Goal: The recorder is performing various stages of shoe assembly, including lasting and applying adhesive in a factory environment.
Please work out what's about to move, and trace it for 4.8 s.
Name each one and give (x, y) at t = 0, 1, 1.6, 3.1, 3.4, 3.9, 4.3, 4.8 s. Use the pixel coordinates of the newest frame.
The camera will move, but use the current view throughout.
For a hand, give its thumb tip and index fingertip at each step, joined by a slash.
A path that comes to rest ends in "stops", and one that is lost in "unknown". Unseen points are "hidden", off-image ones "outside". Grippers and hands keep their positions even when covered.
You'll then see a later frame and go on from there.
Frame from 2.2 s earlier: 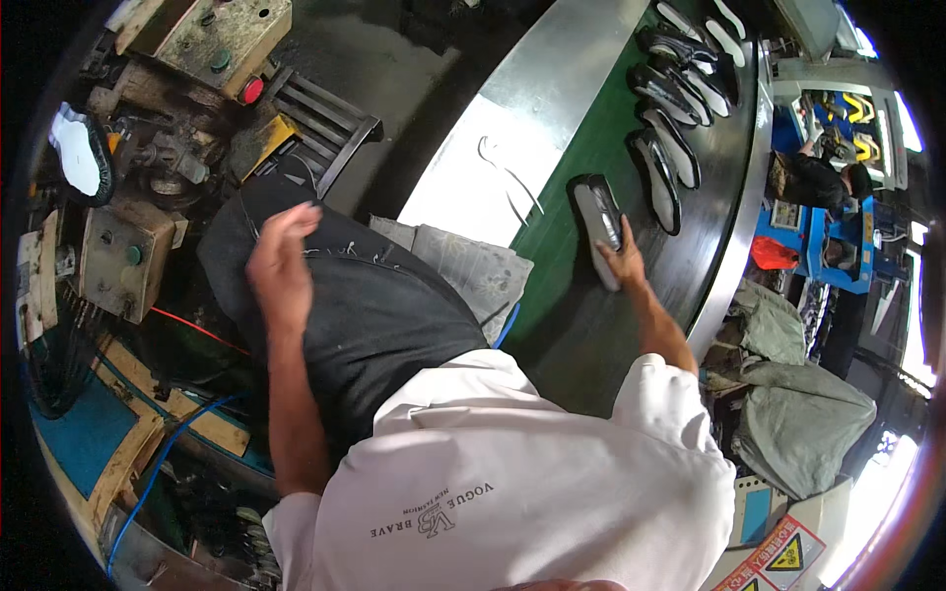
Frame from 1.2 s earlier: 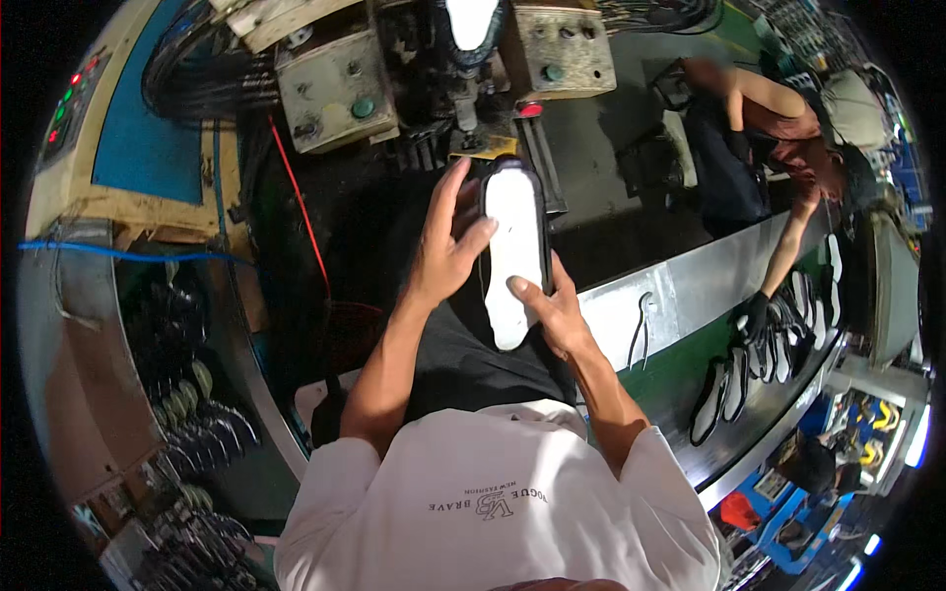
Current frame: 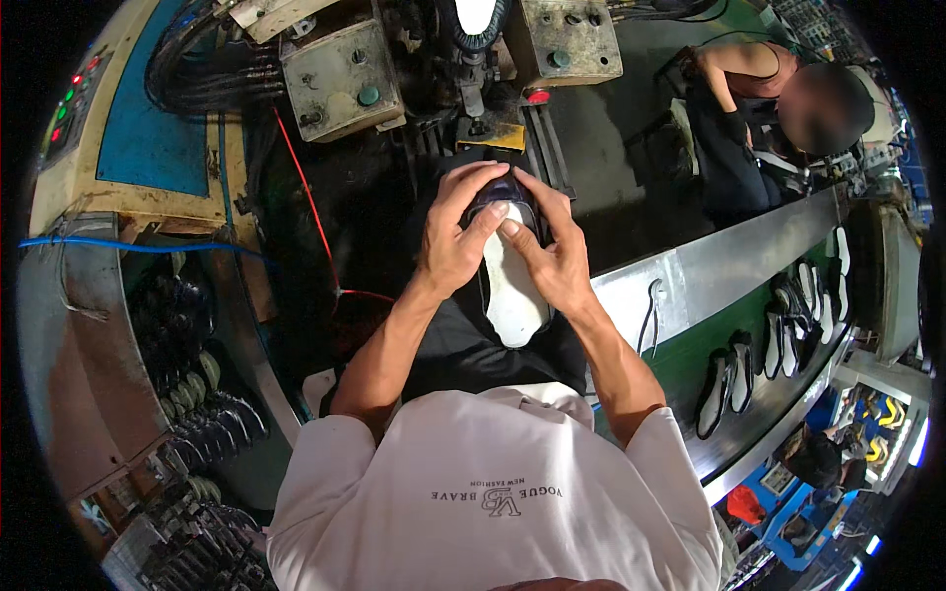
black shoe with white insole: (513, 263) (533, 245) (675, 219) (493, 229) (504, 226) stops
metal lasting pliers: (649, 315) (649, 315) hidden (654, 310) (560, 202) (527, 201) (541, 202) (558, 172)
left hand: (503, 208)/(502, 171) (546, 293)/(551, 202) (522, 139)/(531, 133) (492, 188)/(472, 183) (510, 244)/(470, 213) (508, 241)/(464, 204) (512, 239)/(468, 199) (511, 196)/(469, 190)
right hand: (504, 230)/(520, 176) (515, 269)/(564, 209) (638, 253)/(694, 223) (668, 301)/(656, 299) (569, 226)/(576, 241) (539, 217)/(555, 213) (548, 217)/(566, 218) (559, 192)/(576, 193)

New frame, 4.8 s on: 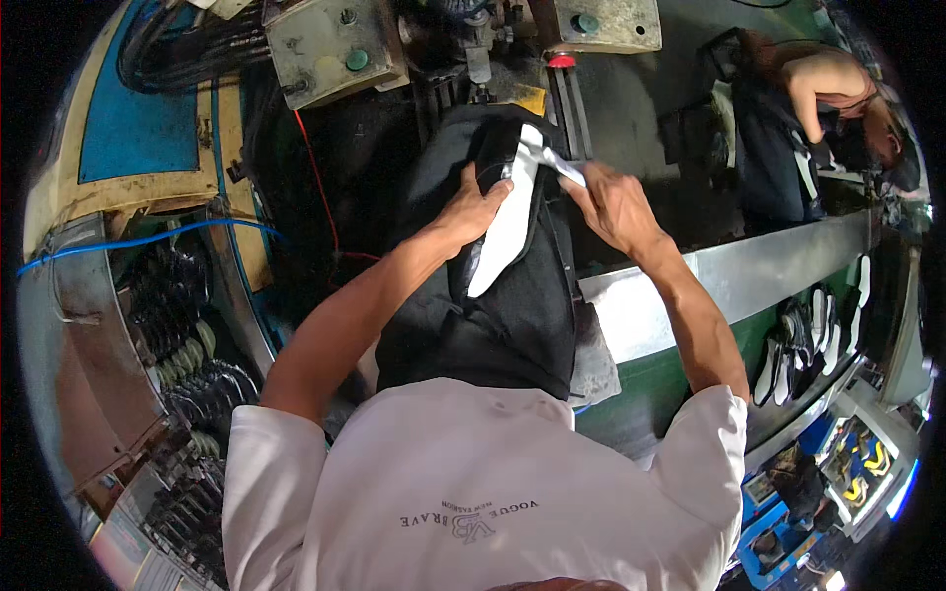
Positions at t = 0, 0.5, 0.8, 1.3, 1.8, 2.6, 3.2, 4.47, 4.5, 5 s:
black shoe with white insole: (503, 210) (495, 211) (503, 209) (506, 210) (503, 217) (503, 209) (407, 235) (496, 206) (499, 207) (495, 200)
metal lasting pliers: (562, 167) (529, 204) (524, 247) (528, 244) (524, 228) (518, 228) (551, 217) (589, 206) (595, 213) (579, 211)
left hand: (511, 182)/(468, 167) (510, 228)/(465, 185) (505, 257)/(457, 196) (487, 239)/(463, 196) (495, 262)/(464, 207) (498, 284)/(461, 209) (361, 242)/(369, 188) (506, 126)/(504, 77) (512, 122)/(503, 70) (492, 257)/(476, 222)
right hand: (565, 186)/(586, 188) (537, 224)/(557, 237) (536, 266)/(560, 274) (545, 261)/(567, 264) (519, 251)/(542, 262) (520, 254)/(539, 263) (530, 241)/(565, 229) (500, 208)/(530, 180) (514, 204)/(537, 186) (570, 225)/(581, 253)

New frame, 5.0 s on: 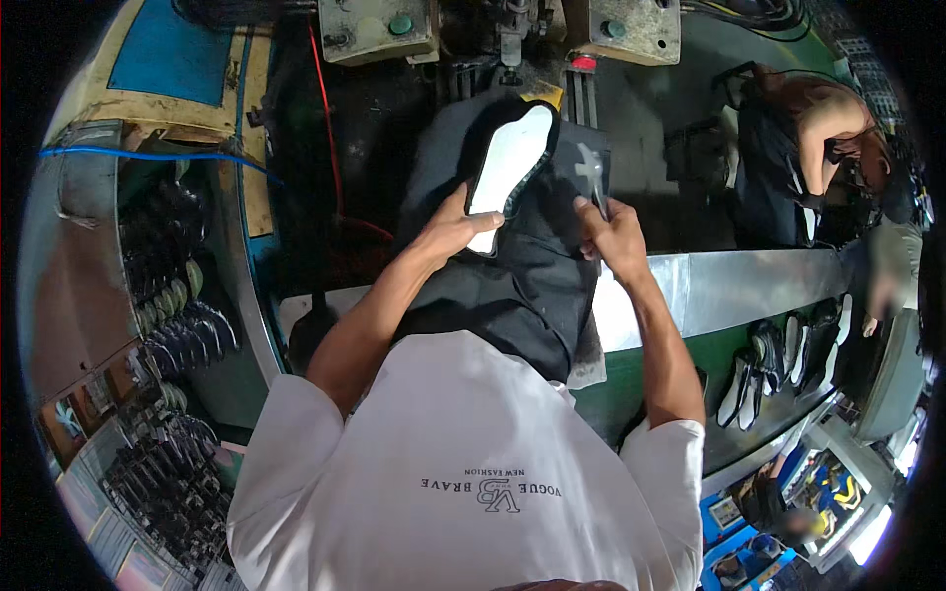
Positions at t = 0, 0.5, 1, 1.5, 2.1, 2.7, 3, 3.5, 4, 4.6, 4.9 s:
black shoe with white insole: (510, 170) (515, 164) (511, 162) (509, 169) (523, 183) (525, 186) (525, 190) (518, 191) (517, 189) (513, 194) (553, 187)
metal lasting pliers: (593, 180) (497, 194) (510, 190) (493, 187) (550, 160) (557, 157) (578, 158) (572, 135) (547, 155) (557, 156) (639, 276)
left hand: (500, 222)/(487, 190) (508, 230)/(468, 192) (491, 200)/(476, 176) (507, 228)/(476, 176) (528, 203)/(497, 168) (525, 177)/(510, 146) (529, 165)/(504, 148) (528, 198)/(508, 153) (520, 205)/(506, 154) (521, 215)/(502, 160) (536, 228)/(536, 165)
right hand: (580, 199)/(586, 228) (539, 222)/(550, 214) (543, 217)/(565, 214) (524, 221)/(548, 223) (575, 206)/(583, 204) (560, 199)/(577, 209) (582, 200)/(588, 194) (561, 180)/(577, 167) (569, 199)/(580, 185) (580, 197)/(589, 187) (625, 298)/(635, 300)

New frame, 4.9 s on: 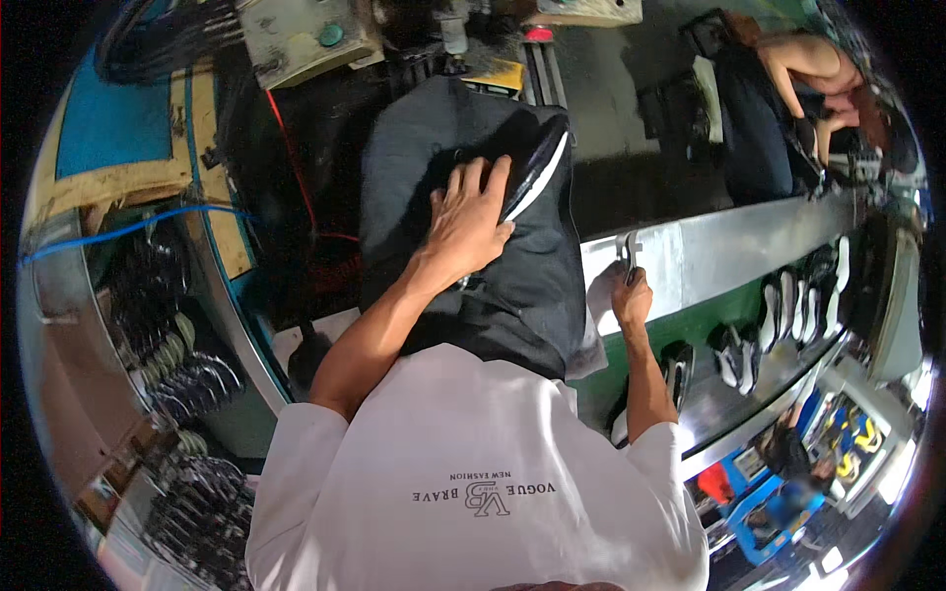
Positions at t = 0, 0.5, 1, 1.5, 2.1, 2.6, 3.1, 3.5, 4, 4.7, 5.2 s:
black shoe with white insole: (520, 180) (538, 207) (524, 217) (483, 221) (473, 245) (478, 243) (481, 245) (478, 241) (476, 239) (478, 237) (475, 229)
metal lasting pliers: (628, 256) (632, 287) stops
left hand: (509, 226)/(498, 160) (531, 234)/(545, 174) (502, 334)/(514, 192) (493, 205)/(485, 108) (438, 132)/(500, 129) (449, 134)/(491, 122) (464, 159)/(482, 114) (461, 145)/(478, 112) (465, 149)/(467, 109) (466, 141)/(471, 105) (467, 127)/(482, 100)
right hand: (618, 275)/(629, 275) (555, 242)/(575, 181) (520, 212)/(549, 167) (513, 262)/(524, 226) (499, 146)/(468, 111) (462, 161)/(467, 122) (475, 148)/(466, 120) (469, 132)/(459, 116) (462, 124)/(448, 110) (460, 122)/(445, 112) (472, 138)/(466, 107)

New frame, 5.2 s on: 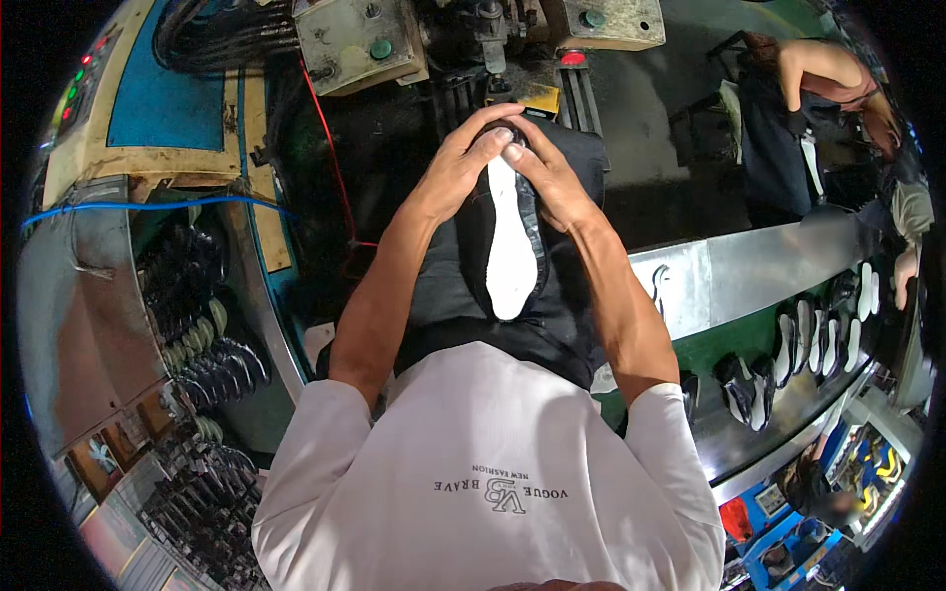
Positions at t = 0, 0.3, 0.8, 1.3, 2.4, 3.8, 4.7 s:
black shoe with white insole: (510, 225) (485, 213) (517, 164) outside outside outside outside
black shoe with white insole: outside outside outside outside (389, 119) (424, 165) (269, 393)
left hand: (505, 132)/(519, 111) (457, 127)/(464, 112) (406, 60)/(407, 59) outside (367, 151)/(364, 106) (422, 201)/(398, 149) (277, 404)/(248, 417)
right hand: (510, 143)/(505, 119) (468, 212)/(503, 142) (515, 247)/(507, 195) (560, 26)/outside outside (393, 77)/(399, 64) (379, 186)/(385, 179)

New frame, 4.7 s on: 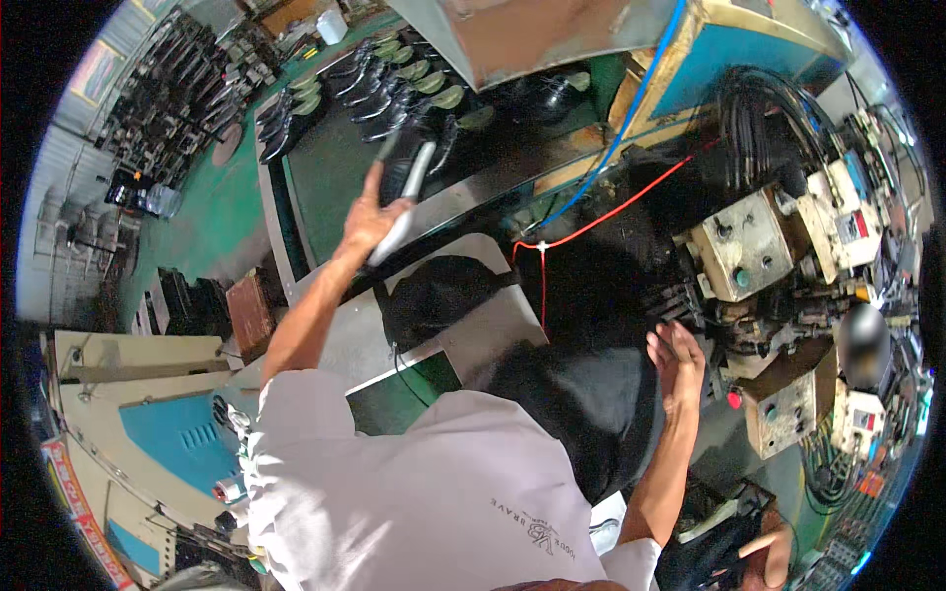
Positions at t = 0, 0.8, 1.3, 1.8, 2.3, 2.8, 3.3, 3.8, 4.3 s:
black shoe with white insole: (402, 192) (308, 161) (304, 131) hidden hidden hidden hidden hidden hidden
black shoe with grey insole: hidden hidden hidden (458, 571) (469, 545) (519, 581) stops
black shoe with white insole: hidden hidden hidden (458, 542) (458, 542) (458, 542) (467, 541) (609, 574) (676, 470)
left hand: (398, 209)/(369, 166) (299, 183)/(313, 149) (323, 162)/(333, 141) (424, 150)/(430, 142) (531, 167)/(538, 171) (697, 403)/(696, 416) (663, 411)/(661, 424) (687, 516)/(699, 519) (715, 431)/(728, 429)
right hand: (677, 327)/(669, 318) (698, 390)/(698, 385) (689, 439)/(685, 441) outside (435, 543)/(438, 562) (506, 580)/outside (423, 508)/(433, 540) (595, 560)/(590, 559) (648, 450)/(663, 446)

